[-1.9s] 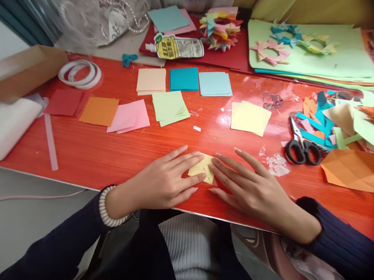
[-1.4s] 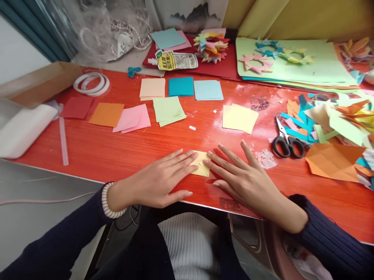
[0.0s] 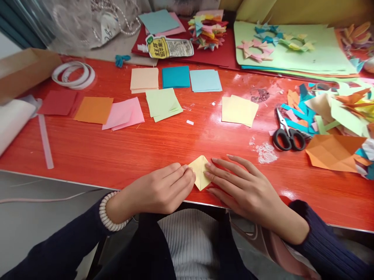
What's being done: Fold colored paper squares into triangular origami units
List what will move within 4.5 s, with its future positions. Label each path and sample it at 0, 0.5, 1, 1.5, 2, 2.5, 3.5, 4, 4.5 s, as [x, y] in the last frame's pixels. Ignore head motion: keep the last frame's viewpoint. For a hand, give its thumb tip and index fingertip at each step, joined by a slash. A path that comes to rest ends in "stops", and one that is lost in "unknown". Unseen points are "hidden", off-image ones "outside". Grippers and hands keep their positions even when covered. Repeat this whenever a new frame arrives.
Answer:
folded yellow origami paper: [200, 172] [202, 166] [201, 164] [201, 163] [201, 163] [204, 163] [202, 166] [203, 166] [215, 125]
left hand: [187, 185]/[194, 178] [191, 175]/[196, 173] [196, 163]/[191, 168] [198, 161]/[191, 166] [197, 160]/[190, 167] [195, 170]/[203, 160] [179, 183]/[193, 172] [202, 171]/[192, 159] [209, 125]/[207, 131]
right hand: [213, 187]/[205, 175] [215, 178]/[206, 176] [212, 166]/[210, 169] [210, 162]/[210, 167] [210, 162]/[211, 169] [211, 164]/[213, 164] [225, 190]/[213, 174] [221, 196]/[213, 172] [209, 130]/[208, 125]

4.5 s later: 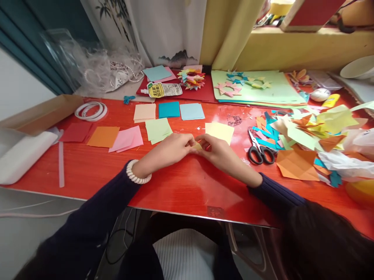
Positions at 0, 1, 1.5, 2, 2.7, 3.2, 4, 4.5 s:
folded yellow origami paper: [197, 146] [193, 151] [215, 160] [221, 158] [211, 159] stops
creased yellow paper square: hidden hidden hidden [339, 106] [225, 122] [226, 124] [214, 125] [200, 130]
left hand: [194, 146]/[193, 151] [187, 148]/[191, 150] [209, 156]/[206, 158] [217, 157]/[208, 156] [236, 113]/[217, 123] [237, 119]/[221, 92] [205, 130]/[208, 100] [193, 114]/[191, 122]

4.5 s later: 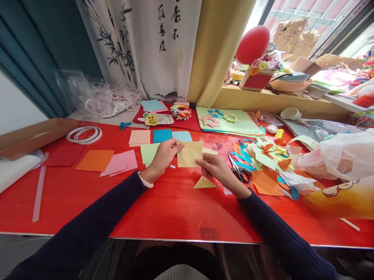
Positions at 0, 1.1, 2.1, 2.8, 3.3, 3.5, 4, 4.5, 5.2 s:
folded yellow origami paper: [204, 183] [193, 176] [184, 169] stops
creased yellow paper square: [190, 154] [218, 142] stops
left hand: [186, 143]/[184, 148] [184, 178]/[183, 181] [184, 177]/[183, 177] [182, 180]/[189, 175] [181, 182]/[189, 180] stops
right hand: [196, 160]/[203, 168] [197, 182]/[195, 174] [194, 178]/[192, 176] [198, 182]/[189, 177] [200, 184]/[191, 181] [200, 185]/[190, 179] [197, 191]/[189, 185] [199, 188]/[190, 183] [200, 187]/[191, 180]

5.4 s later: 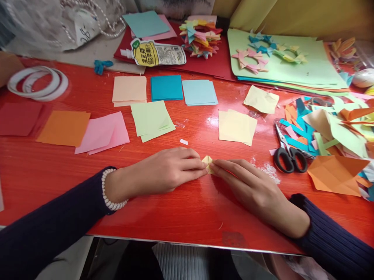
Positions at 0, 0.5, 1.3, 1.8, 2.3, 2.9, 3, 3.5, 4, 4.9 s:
left hand: [196, 176]/[211, 174] [200, 163]/[202, 157] [202, 167]/[198, 163] [199, 166]/[194, 167] [198, 167]/[193, 168] [196, 166]/[194, 166] [197, 166]/[194, 165] [197, 169]/[194, 166] [202, 178]/[201, 167] [199, 161]/[198, 157]
right hand: [226, 179]/[212, 168] [217, 169]/[211, 159] [216, 170]/[212, 162] [221, 171]/[211, 171] [221, 172]/[211, 172] [221, 172]/[213, 172] [221, 173]/[212, 171] [220, 171]/[213, 168] [218, 171]/[212, 164] [227, 174]/[216, 161]

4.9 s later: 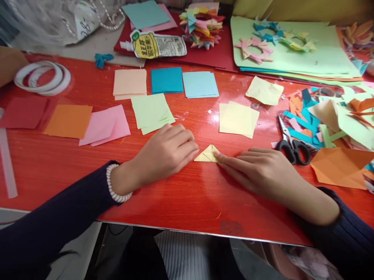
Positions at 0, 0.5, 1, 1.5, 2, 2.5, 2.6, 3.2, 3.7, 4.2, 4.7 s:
folded yellow origami paper: [209, 155] [211, 154] [211, 152] [212, 153] [205, 169] [201, 176] [200, 177] [207, 167] [207, 164] [212, 164] [209, 161]
left hand: [197, 153]/[197, 149] [202, 152]/[198, 152] [198, 155]/[198, 155] [196, 156]/[201, 156] [214, 164]/[208, 146] [209, 169]/[201, 165] [210, 173]/[202, 167] [215, 181]/[207, 162] [217, 177]/[211, 164] [220, 159]/[212, 157] [211, 147]/[207, 139]
right hand: [226, 165]/[216, 153] [224, 167]/[215, 151] [225, 167]/[216, 151] [226, 168]/[218, 151] [215, 159]/[219, 156] [207, 177]/[215, 169] [207, 175]/[214, 172] [223, 147]/[226, 153] [210, 162]/[217, 165] [210, 167]/[214, 164] [207, 167]/[207, 173]

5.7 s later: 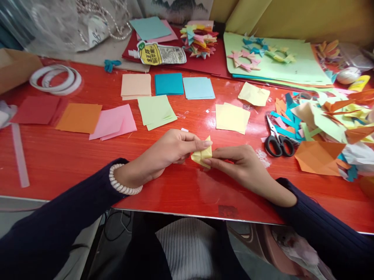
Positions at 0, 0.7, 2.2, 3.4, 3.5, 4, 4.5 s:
folded yellow origami paper: [203, 155] [213, 147] [213, 151] [206, 149] [208, 149] [210, 154] [209, 153]
left hand: [214, 142]/[199, 157] [215, 144]/[213, 144] [206, 145]/[217, 144] [213, 152]/[209, 151] [210, 152]/[207, 153] [210, 152]/[210, 157] [213, 154]/[211, 156]
right hand: [205, 162]/[207, 169] [214, 147]/[210, 153] [215, 151]/[210, 151] [211, 155]/[206, 157] [212, 155]/[206, 156] [217, 156]/[206, 152] [219, 154]/[208, 155]

